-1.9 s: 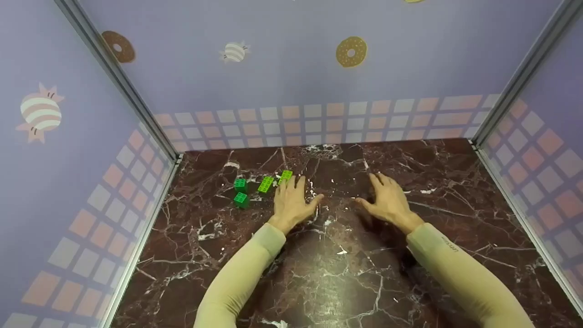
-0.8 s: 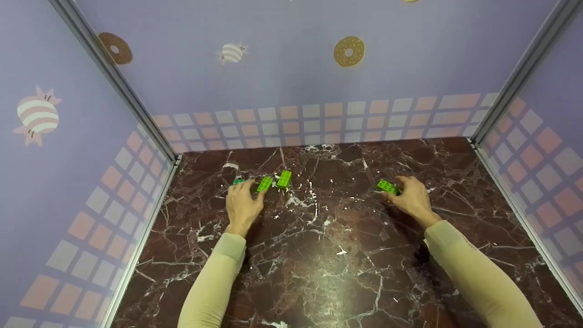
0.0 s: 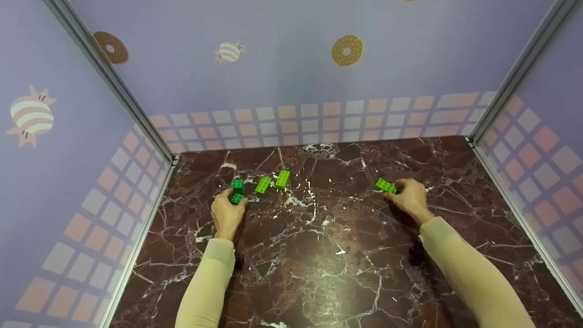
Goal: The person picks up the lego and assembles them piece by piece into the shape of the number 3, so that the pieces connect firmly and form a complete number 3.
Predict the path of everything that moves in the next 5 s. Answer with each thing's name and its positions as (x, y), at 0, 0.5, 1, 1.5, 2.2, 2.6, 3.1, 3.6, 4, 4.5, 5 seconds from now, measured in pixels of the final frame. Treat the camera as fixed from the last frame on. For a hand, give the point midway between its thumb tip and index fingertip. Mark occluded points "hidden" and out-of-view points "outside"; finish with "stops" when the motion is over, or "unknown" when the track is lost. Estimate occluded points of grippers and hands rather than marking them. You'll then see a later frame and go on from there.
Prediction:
lime green 2x4 lego brick: (386, 187) (386, 186) (386, 187) (385, 185) (376, 184) (364, 186) (352, 193) (343, 198) (340, 202) stops
dark green 2x2 lego brick: (237, 199) (237, 198) (238, 199) (240, 197) (252, 194) (261, 194) (274, 193) (286, 194) (300, 194) (314, 193) (325, 193)
left hand: (237, 189) (238, 193) (238, 193) (241, 191) (253, 189) (262, 186) (275, 187) (286, 189) (300, 189) (315, 189) (325, 189)
right hand: (387, 185) (387, 185) (387, 185) (387, 183) (376, 182) (366, 184) (353, 190) (345, 195) (341, 198) stops

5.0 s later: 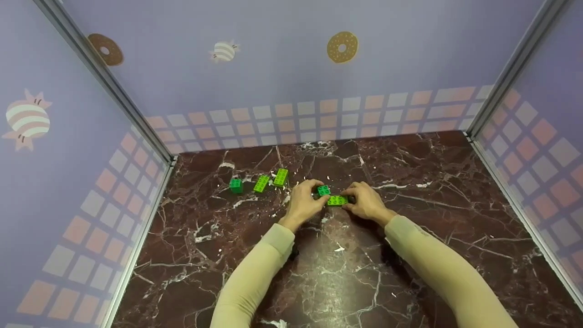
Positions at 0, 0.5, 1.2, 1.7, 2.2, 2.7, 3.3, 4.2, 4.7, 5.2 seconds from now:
dark green 2x2 lego brick: (322, 190) (328, 191) (337, 190) (342, 189) (343, 191) stops
left hand: (323, 187) (328, 186) (335, 184) (337, 183) (338, 186) (337, 186) stops
right hand: (338, 197) (339, 191) (339, 185) (342, 186) (343, 187) stops

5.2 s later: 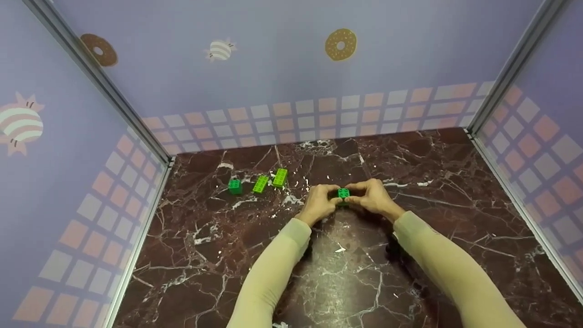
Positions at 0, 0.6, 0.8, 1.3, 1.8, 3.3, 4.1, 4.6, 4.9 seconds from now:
left hand: (339, 190) (334, 188) (330, 184) (309, 174) (289, 169) (278, 176) (277, 175) (280, 173) (283, 172)

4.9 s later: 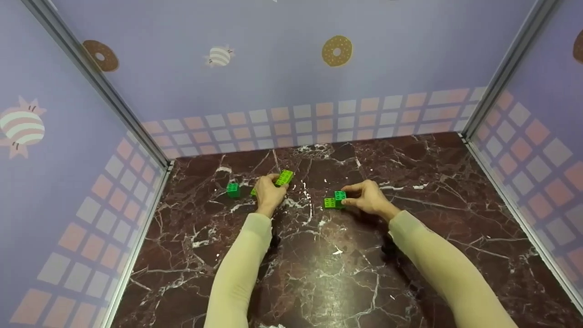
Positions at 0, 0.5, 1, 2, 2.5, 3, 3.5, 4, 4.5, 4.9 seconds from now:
lime green 2x4 lego brick: (285, 179) (294, 178) (303, 178) (323, 184) (332, 188) stops
left hand: (280, 176) (290, 175) (297, 175) (317, 181) (325, 185) stops

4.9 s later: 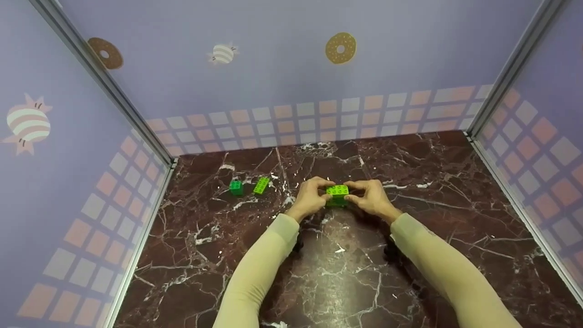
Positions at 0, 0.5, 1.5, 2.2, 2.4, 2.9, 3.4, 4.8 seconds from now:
left hand: (329, 186) (328, 186) (325, 186) (316, 185) (312, 185) (300, 182) (280, 177) (238, 178)

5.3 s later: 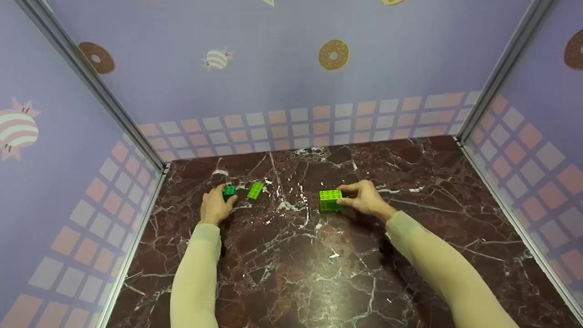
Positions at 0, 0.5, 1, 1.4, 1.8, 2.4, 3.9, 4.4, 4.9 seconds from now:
dark green 2x2 lego brick: (229, 191) (231, 191) (232, 191) (232, 189) (235, 189) (250, 185) (287, 185) (299, 184) (314, 185)
left hand: (228, 185) (228, 187) (229, 187) (229, 188) (232, 188) (248, 183) (284, 183) (297, 182) (310, 182)

